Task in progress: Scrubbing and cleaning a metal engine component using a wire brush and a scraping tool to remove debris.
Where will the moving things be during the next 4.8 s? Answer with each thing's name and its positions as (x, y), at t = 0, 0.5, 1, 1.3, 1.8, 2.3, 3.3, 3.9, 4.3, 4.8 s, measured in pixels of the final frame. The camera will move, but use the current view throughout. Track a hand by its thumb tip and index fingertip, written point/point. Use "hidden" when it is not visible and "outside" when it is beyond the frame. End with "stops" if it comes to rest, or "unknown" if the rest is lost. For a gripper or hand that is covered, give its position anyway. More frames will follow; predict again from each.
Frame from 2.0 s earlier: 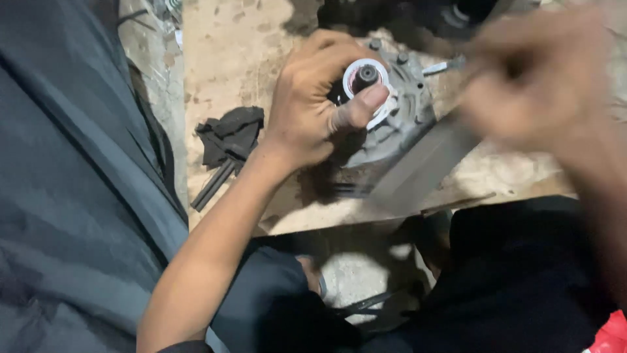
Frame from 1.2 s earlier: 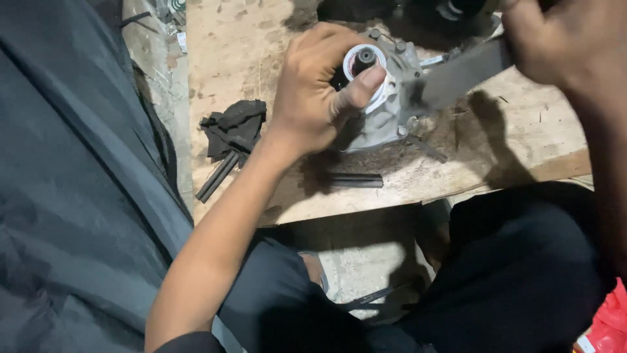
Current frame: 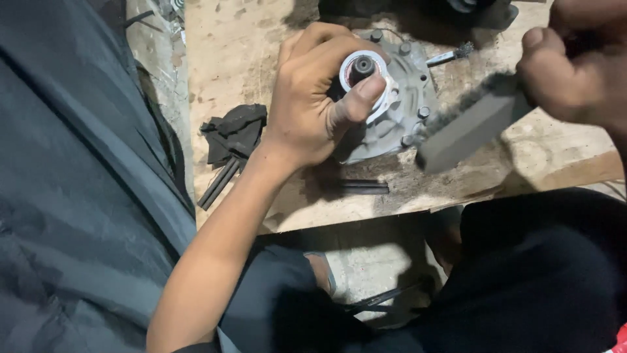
large dark-handled wire brush: (509, 103) (502, 80) (507, 57) (485, 16) (526, 41) (498, 58) (480, 87) (413, 128) (417, 119) (511, 68)
grey metal engine housing with bearing and shaft: (378, 100) (380, 95) (377, 91) (378, 92) (376, 95) (366, 93) (372, 104) (370, 108) (361, 114) (370, 113)
left hand: (379, 84)/(380, 75) (379, 80)/(382, 69) (372, 82)/(380, 65) (372, 82)/(381, 67) (368, 83)/(379, 67) (363, 79)/(372, 67) (367, 79)/(373, 75) (369, 81)/(376, 66) (368, 82)/(375, 65) (373, 83)/(369, 80)
right hand: (541, 28)/(572, 61) (515, 5)/(527, 66) (523, 28)/(481, 56) (493, 62)/(486, 23) (500, 19)/(538, 33) (455, 62)/(461, 63) (448, 73)/(477, 90) (396, 121)/(421, 125) (393, 125)/(409, 137) (470, 56)/(498, 77)

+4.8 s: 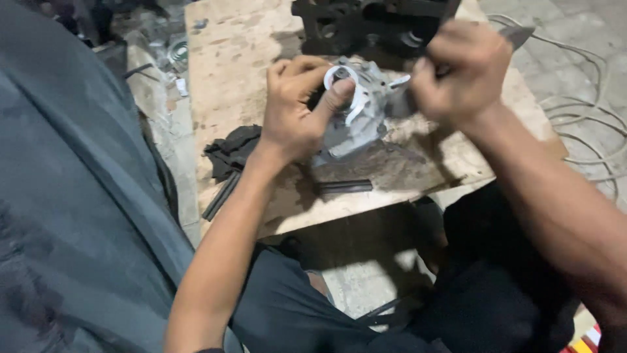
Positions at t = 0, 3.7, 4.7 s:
large dark-handled wire brush: (446, 74) (414, 77) hidden
left hand: (350, 83)/(347, 87) (347, 93)/(344, 101) (347, 92)/(350, 94)
right hand: (417, 68)/(439, 81) (394, 98)/(403, 107) unknown

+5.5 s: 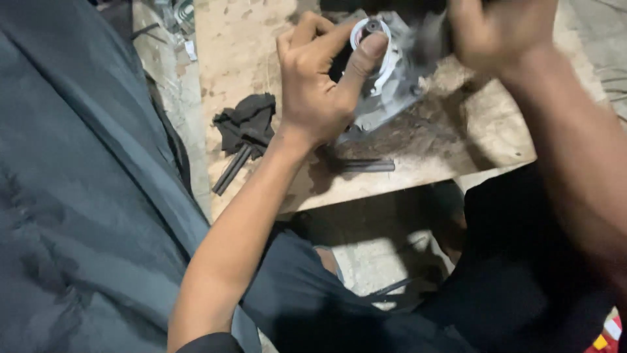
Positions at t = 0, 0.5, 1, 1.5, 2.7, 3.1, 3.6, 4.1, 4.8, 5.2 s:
large dark-handled wire brush: (439, 34) (422, 83) (471, 40) (512, 4) (472, 35) stops
small thin silver-handled brush: hidden hidden hidden (436, 40) (524, 12) (488, 97) (483, 113) (492, 124) (450, 137) (482, 129)
grey metal engine housing with bearing and shaft: (377, 74) (371, 77) (373, 71) (378, 73) (378, 61) (374, 57) (381, 56) (376, 57) stops
left hand: (375, 49)/(377, 43) (374, 51)/(375, 38) (375, 39)/(372, 54) (377, 44)/(374, 36) (374, 41)/(373, 32) (373, 41)/(372, 26) (377, 39)/(374, 28) (373, 41)/(371, 27) stops
right hand: outside/(438, 35) (403, 90)/(425, 92) unknown

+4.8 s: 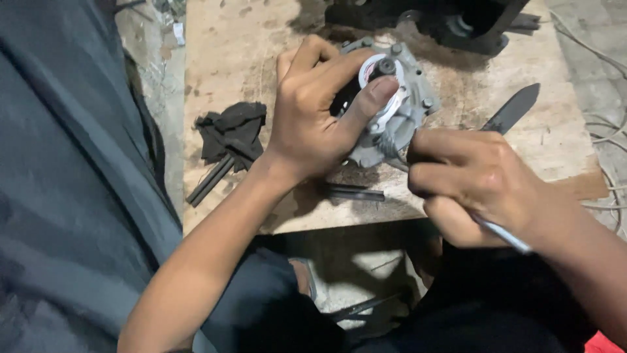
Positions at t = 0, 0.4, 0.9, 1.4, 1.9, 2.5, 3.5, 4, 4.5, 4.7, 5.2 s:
small thin silver-handled brush: (456, 201) (494, 206) (500, 194) (513, 204) (497, 219) (492, 181) (495, 187) (500, 193) (527, 156) (517, 165) (522, 144)
right hand: (439, 180)/(437, 199) (468, 178)/(449, 190) (489, 169)/(451, 188) (483, 171)/(452, 187) (468, 190)/(471, 217) (484, 163)/(456, 174) (473, 162)/(453, 180) (471, 170)/(449, 191) (517, 121)/(476, 152) (493, 163)/(470, 190) (502, 123)/(470, 155)

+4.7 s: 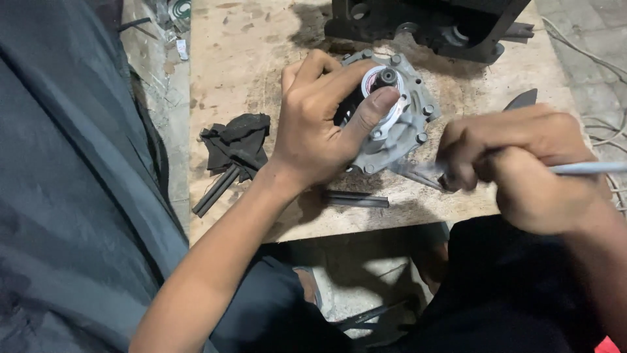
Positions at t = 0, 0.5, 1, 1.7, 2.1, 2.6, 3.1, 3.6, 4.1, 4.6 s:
small thin silver-handled brush: (519, 171) (523, 150) (522, 163) (500, 181) (513, 161) (515, 175) (489, 191) (494, 180) (507, 161) (513, 191)
right hand: (495, 169)/(474, 196) (503, 130)/(473, 162) (498, 148)/(465, 175) (477, 167)/(459, 203) (497, 146)/(472, 168) (498, 171)/(477, 198) (466, 177)/(448, 198) (477, 171)/(453, 192) (492, 153)/(468, 179) (497, 169)/(463, 187)

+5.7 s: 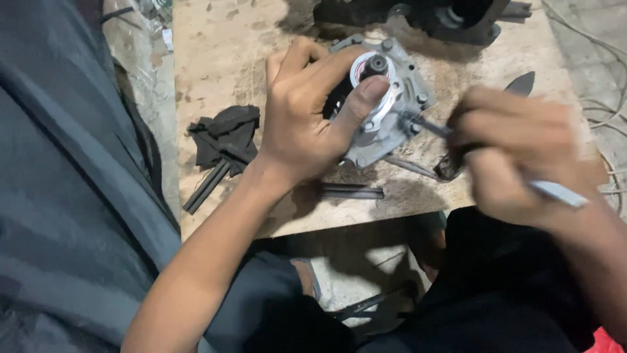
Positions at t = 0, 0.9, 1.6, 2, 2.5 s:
small thin silver-handled brush: (495, 160) (485, 180) (505, 164) (494, 180) (486, 178)
right hand: (489, 147)/(466, 161) (471, 174)/(456, 193) (492, 150)/(466, 172) (472, 178)/(471, 207) (469, 168)/(466, 187)

